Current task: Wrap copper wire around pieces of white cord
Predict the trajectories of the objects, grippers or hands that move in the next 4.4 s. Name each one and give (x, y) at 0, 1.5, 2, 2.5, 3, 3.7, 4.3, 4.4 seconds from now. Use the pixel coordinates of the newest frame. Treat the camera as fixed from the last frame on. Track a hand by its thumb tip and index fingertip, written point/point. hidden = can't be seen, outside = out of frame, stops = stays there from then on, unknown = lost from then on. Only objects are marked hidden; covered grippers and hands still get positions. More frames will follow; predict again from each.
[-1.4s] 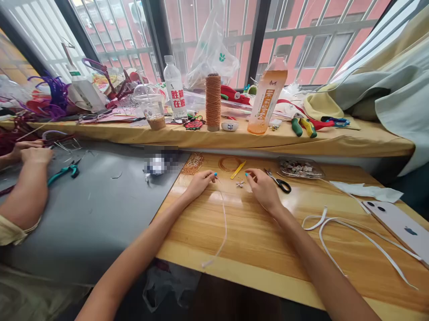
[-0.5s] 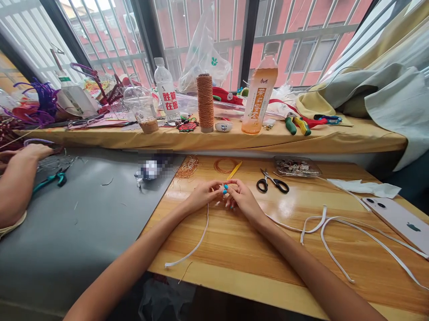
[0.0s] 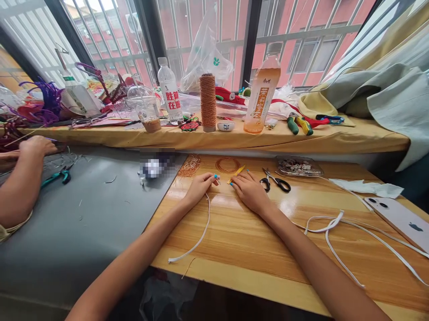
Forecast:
yellow tweezers: (237, 173) (229, 199) (227, 199) (253, 182) (248, 186) stops
left hand: (218, 177)/(218, 184) (215, 187)/(219, 187) (219, 193)/(224, 190) (221, 194)/(224, 192) stops
right hand: (233, 185)/(230, 180) (236, 196)/(233, 195) (237, 193)/(230, 193) (246, 176)/(244, 185) (230, 189)/(231, 193) (235, 190)/(233, 189) stops

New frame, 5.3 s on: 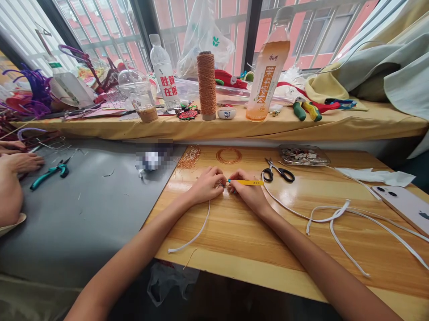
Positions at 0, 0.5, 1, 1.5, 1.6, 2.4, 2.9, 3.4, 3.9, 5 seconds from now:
yellow tweezers: (247, 183) (251, 181) (250, 181) (250, 182) (251, 182) (251, 187) (248, 189) (264, 179) (259, 177) (255, 184)
left hand: (222, 187)/(226, 186) (218, 183)/(218, 177) (217, 181)/(218, 180) (218, 181)/(219, 180) (219, 180)/(221, 176) (221, 180)/(226, 179) (220, 180)/(225, 182) (222, 178)/(223, 169) (221, 185)/(226, 180) (223, 184)/(226, 187)
right hand: (234, 183)/(231, 183) (232, 179)/(235, 175) (232, 178)/(236, 178) (233, 178)/(234, 180) (235, 178)/(235, 180) (234, 179)/(233, 183) (231, 182)/(230, 185) (244, 171)/(246, 173) (238, 171)/(239, 174) (237, 181)/(235, 178)

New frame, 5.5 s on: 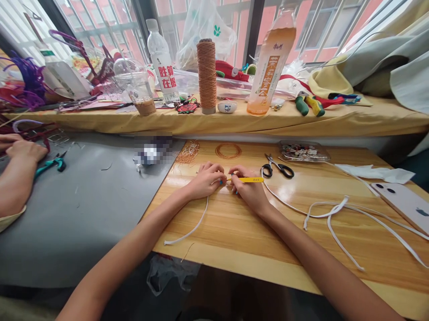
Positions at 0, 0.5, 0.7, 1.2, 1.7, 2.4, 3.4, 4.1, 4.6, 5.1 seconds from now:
short white cord: (201, 220) (201, 220) (201, 220) (202, 218) (202, 218) (202, 219) (201, 217) (203, 212) (202, 212) (207, 211)
yellow tweezers: (247, 180) (258, 177) (256, 178) (253, 179) (253, 179) (252, 181) (256, 169) (268, 164) stops
left hand: (221, 181)/(226, 184) (223, 181)/(227, 175) (224, 183)/(228, 181) (222, 181)/(225, 182) (222, 181)/(225, 182) (223, 182)/(226, 184) (217, 166)/(219, 167) (213, 164)/(212, 169) (213, 164)/(212, 170) (208, 158)/(208, 165)
right hand: (233, 177)/(228, 176) (240, 174)/(236, 173) (237, 176)/(234, 174) (235, 178)/(232, 177) (235, 179)/(232, 178) (235, 178)/(233, 178) (242, 167)/(239, 166) (251, 162)/(248, 161) (250, 162)/(248, 160) (250, 159)/(247, 157)

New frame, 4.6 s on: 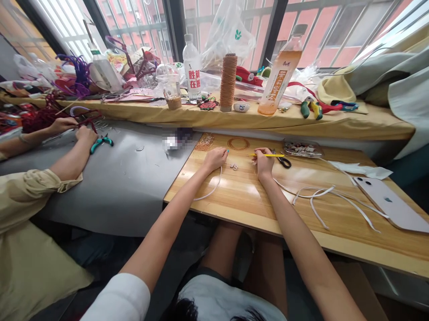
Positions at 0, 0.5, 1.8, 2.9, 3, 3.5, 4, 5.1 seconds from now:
left hand: (227, 152)/(225, 158) (223, 147)/(223, 154) (222, 148)/(222, 154) (222, 149)/(224, 155) (221, 148)/(223, 154) (219, 147)/(222, 153) (238, 167)/(239, 165) (239, 154)/(242, 153)

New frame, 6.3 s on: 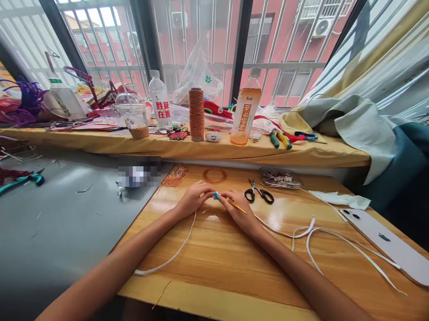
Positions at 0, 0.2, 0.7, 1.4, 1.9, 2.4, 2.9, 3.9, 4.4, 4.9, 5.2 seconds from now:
short white cord: (184, 244) (185, 243) (185, 242) (215, 205) (238, 173) (235, 188) (233, 189) (218, 195) (219, 193) stops
yellow tweezers: (235, 205) (262, 186) (243, 183) (217, 180) stops
small coiled cord ornament: (217, 195) (250, 171) hidden hidden hidden hidden hidden hidden hidden hidden hidden
left hand: (215, 192)/(217, 193) (208, 184)/(211, 182) (196, 187)/(201, 189) (195, 175)/(199, 173) (216, 193)/(218, 200) (216, 187)/(224, 198) (222, 199)/(224, 208) (210, 186)/(212, 185) (215, 190)/(215, 187) (211, 186)/(214, 185) (211, 188)/(214, 185)
right hand: (220, 194)/(216, 196) (253, 178)/(251, 178) (242, 191)/(240, 173) (213, 209)/(215, 218) (231, 189)/(227, 194) (223, 196)/(218, 196) (223, 195)/(223, 190) (223, 199)/(220, 197) (222, 196)/(218, 203) (222, 195)/(219, 199) (222, 194)/(221, 200)

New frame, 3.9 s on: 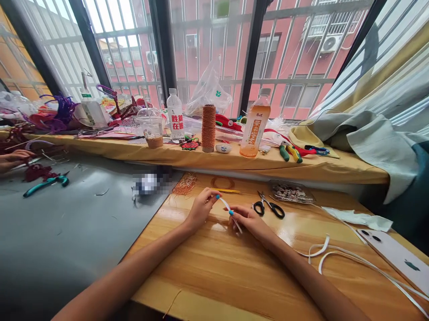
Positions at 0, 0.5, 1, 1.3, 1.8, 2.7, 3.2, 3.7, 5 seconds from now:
right hand: (232, 211)/(229, 209) (231, 208)/(226, 215) (231, 207)/(228, 211) (231, 206)/(230, 212) (229, 210)/(228, 215) (230, 210)/(229, 215) (230, 210)/(231, 208) (235, 207)/(233, 201) (235, 205)/(230, 207)

